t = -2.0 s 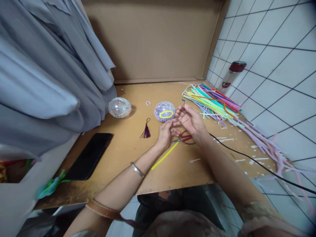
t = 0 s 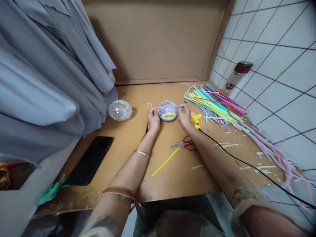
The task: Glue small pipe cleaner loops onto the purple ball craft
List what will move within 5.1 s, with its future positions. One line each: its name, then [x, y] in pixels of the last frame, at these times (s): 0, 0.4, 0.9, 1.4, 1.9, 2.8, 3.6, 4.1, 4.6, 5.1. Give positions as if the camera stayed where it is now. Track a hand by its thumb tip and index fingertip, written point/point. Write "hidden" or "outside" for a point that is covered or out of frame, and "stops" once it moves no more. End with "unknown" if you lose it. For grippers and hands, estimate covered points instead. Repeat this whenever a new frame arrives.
small pink pipe cleaner piece: hidden [153, 110] [156, 114] hidden hidden [172, 122] [176, 121] [172, 121] [174, 119] [175, 119]
right hand: [178, 106]/[178, 108] [180, 113]/[180, 115] [174, 122]/[174, 125] [176, 113]/[175, 106] [176, 112]/[173, 104] [182, 114]/[181, 108] [183, 114]/[183, 108] [187, 108]/[185, 111] [173, 117]/[176, 119] [173, 115]/[176, 121]

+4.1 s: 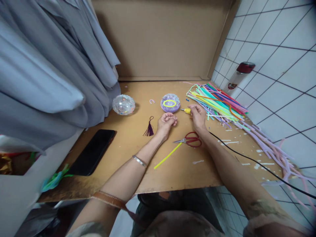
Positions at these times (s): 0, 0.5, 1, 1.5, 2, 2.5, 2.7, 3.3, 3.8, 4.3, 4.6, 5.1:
left hand: [178, 118]/[171, 116] [178, 116]/[175, 116] [181, 117]/[177, 120] [180, 116]/[176, 118] [180, 117]/[177, 120] [177, 114]/[176, 118] [176, 113]/[175, 116] [177, 114]/[176, 115] [171, 111]/[170, 114] [167, 111]/[167, 120] [170, 113]/[170, 114] [176, 114]/[173, 117]
right hand: [190, 105]/[188, 108] [176, 113]/[179, 116] [176, 112]/[179, 117] [185, 109]/[185, 111] [177, 113]/[179, 117] [181, 110]/[181, 114] [176, 113]/[178, 116] [173, 116]/[175, 120] [175, 115]/[177, 118] [176, 116]/[177, 118] [174, 116]/[176, 118] [173, 117]/[175, 119]

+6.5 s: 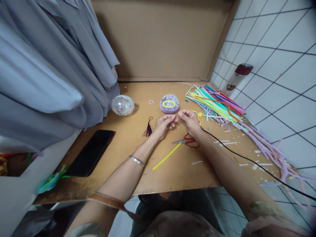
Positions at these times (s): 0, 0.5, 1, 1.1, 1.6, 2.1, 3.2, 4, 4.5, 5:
left hand: [177, 115]/[175, 119] [167, 112]/[168, 120] [172, 114]/[171, 113] [174, 114]/[175, 115] [177, 117]/[175, 120] [178, 117]/[175, 120] [178, 116]/[176, 119] [177, 114]/[174, 119] [176, 114]/[173, 117] [179, 115]/[175, 118]

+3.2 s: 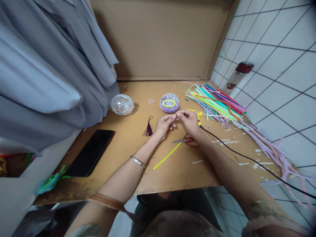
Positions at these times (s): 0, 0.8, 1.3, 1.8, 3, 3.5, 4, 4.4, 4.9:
yellow hot glue gun: [198, 115] [198, 115] [198, 115] [198, 115] [196, 111] [194, 102] [190, 106] stops
right hand: [175, 113]/[177, 116] [176, 114]/[175, 117] [176, 114]/[176, 116] [175, 113]/[176, 115] [194, 115]/[202, 113] [189, 109]/[194, 106] [188, 112]/[192, 109] stops

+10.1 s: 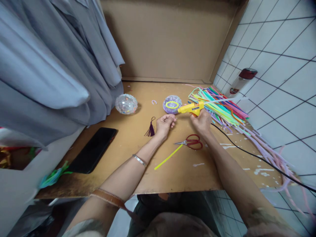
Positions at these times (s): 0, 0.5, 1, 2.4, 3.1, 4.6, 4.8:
yellow hot glue gun: [193, 108] [193, 108] [194, 108] [197, 106] [194, 108] [199, 108] [197, 114]
right hand: [192, 114]/[195, 111] [192, 114]/[195, 111] [192, 114]/[195, 111] [191, 112]/[195, 110] [191, 114]/[195, 111] [196, 114]/[200, 112] [195, 118]/[200, 119]

